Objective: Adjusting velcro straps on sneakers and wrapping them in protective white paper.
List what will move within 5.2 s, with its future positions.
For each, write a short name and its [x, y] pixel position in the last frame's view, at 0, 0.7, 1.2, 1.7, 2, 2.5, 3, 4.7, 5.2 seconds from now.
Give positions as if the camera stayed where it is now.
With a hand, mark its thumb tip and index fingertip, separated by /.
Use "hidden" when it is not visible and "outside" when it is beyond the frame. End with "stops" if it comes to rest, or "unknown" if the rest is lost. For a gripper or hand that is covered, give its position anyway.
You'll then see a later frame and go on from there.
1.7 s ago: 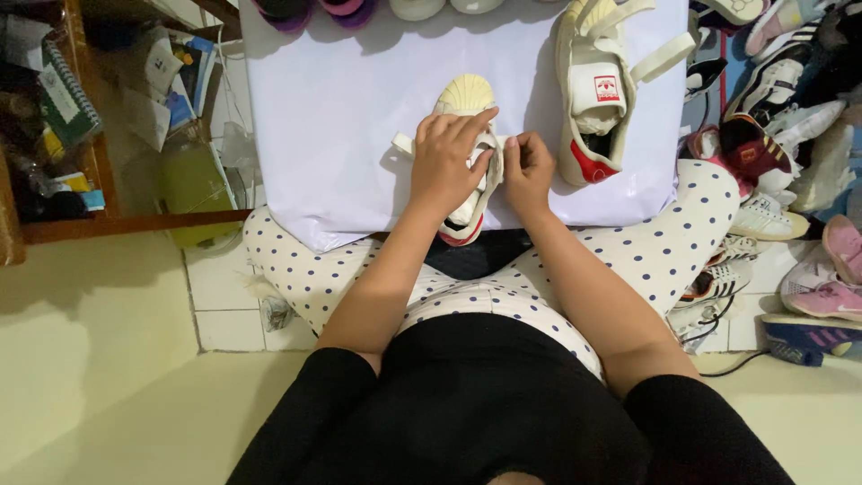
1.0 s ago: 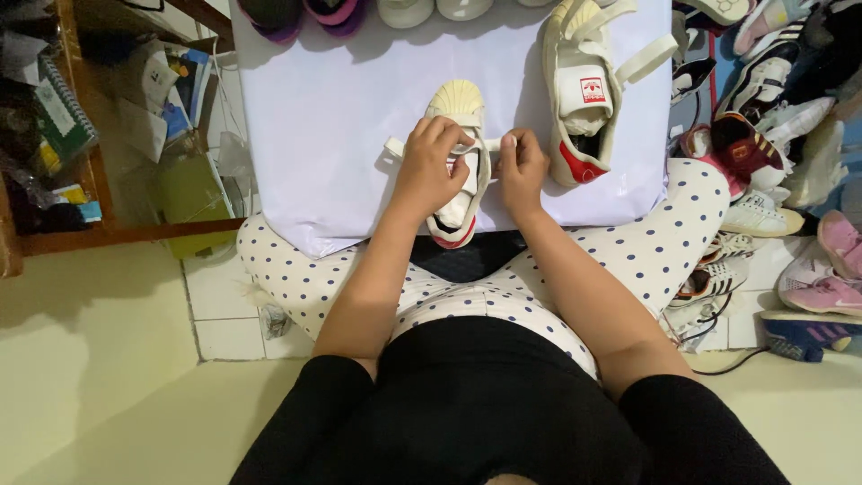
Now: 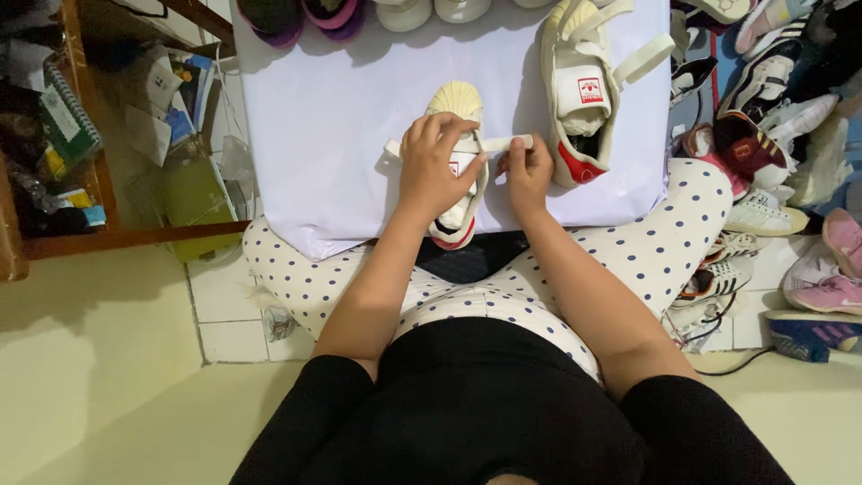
cream velcro sneaker with red heel: [454, 163] [454, 165] [456, 168] [449, 170] [448, 170] [443, 170] [452, 171] [481, 173] [498, 153]
left hand: [484, 158]/[477, 126] [477, 158]/[475, 130] [437, 158]/[436, 134] [399, 170]/[387, 130] [407, 164]/[395, 127] [405, 162]/[395, 129] [415, 161]/[402, 131] unknown
right hand: [519, 138]/[510, 152] [507, 140]/[493, 167] [500, 139]/[496, 158] [453, 153]/[461, 155] [447, 154]/[455, 157] [441, 155]/[443, 158] [435, 167]/[435, 155] [491, 144]/[494, 127] [519, 130]/[519, 124]

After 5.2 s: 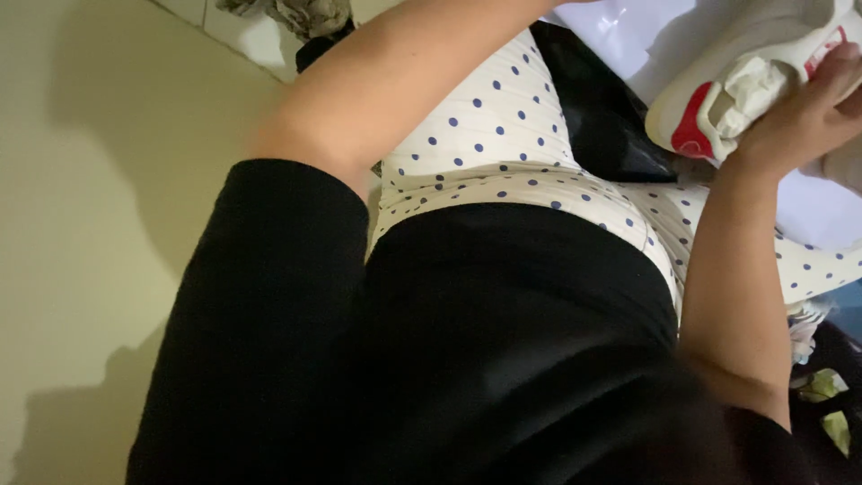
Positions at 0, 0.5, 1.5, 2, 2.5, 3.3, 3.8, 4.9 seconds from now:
cream velcro sneaker with red heel: [754, 67] [770, 67] [703, 53] [675, 75] [706, 72] [701, 78] [709, 83] [703, 73]
right hand: [851, 59]/[827, 50] [822, 58]/outside [720, 48]/outside [718, 87]/[790, 29] [710, 83]/[775, 34] [692, 97]/[736, 59] [713, 95]/[741, 58] [732, 92]/[721, 107]

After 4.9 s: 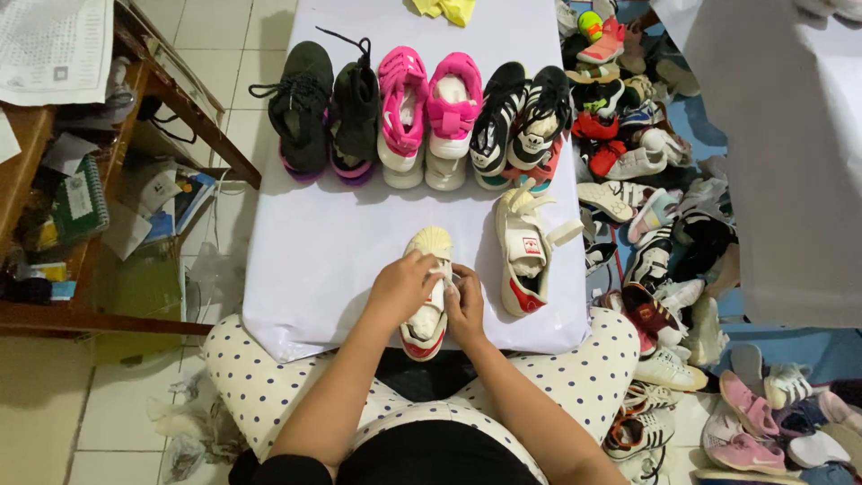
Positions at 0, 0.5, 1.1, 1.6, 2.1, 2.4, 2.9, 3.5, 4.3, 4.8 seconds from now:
left hand: [437, 276]/[434, 270] [444, 287]/[442, 283] [438, 290]/[438, 284] [439, 293]/[441, 283] [440, 294]/[438, 286] [439, 293]/[438, 287] [439, 296]/[440, 288] [444, 295]/[444, 294] stops

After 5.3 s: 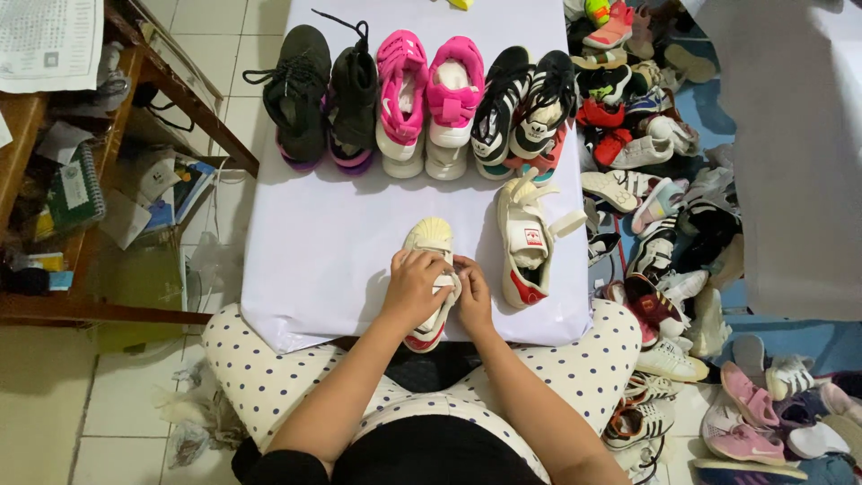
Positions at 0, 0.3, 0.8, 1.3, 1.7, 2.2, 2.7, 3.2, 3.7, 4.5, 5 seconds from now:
cream velcro sneaker with red heel: [427, 283] [427, 283] [428, 281] [427, 280] [429, 280] [426, 277] [427, 276] [433, 271] [432, 275] [440, 262] [440, 262]
left hand: [449, 289]/[450, 273] [462, 290]/[461, 272] [464, 282]/[464, 268] [463, 274]/[463, 266] [463, 277]/[466, 263] [458, 272]/[453, 270] [444, 268]/[434, 269] [418, 260]/[410, 258] [410, 269]/[404, 277] [351, 263]/[338, 255] [348, 330]/[324, 275]
right hand: [464, 273]/[458, 285] [488, 270]/[477, 276] [465, 281]/[453, 269] [463, 271]/[454, 269] [490, 260]/[479, 255] [493, 274]/[469, 264] [437, 288]/[448, 265] [442, 284]/[455, 262] [445, 292]/[456, 271] [543, 297]/[562, 288] [542, 332]/[583, 277]

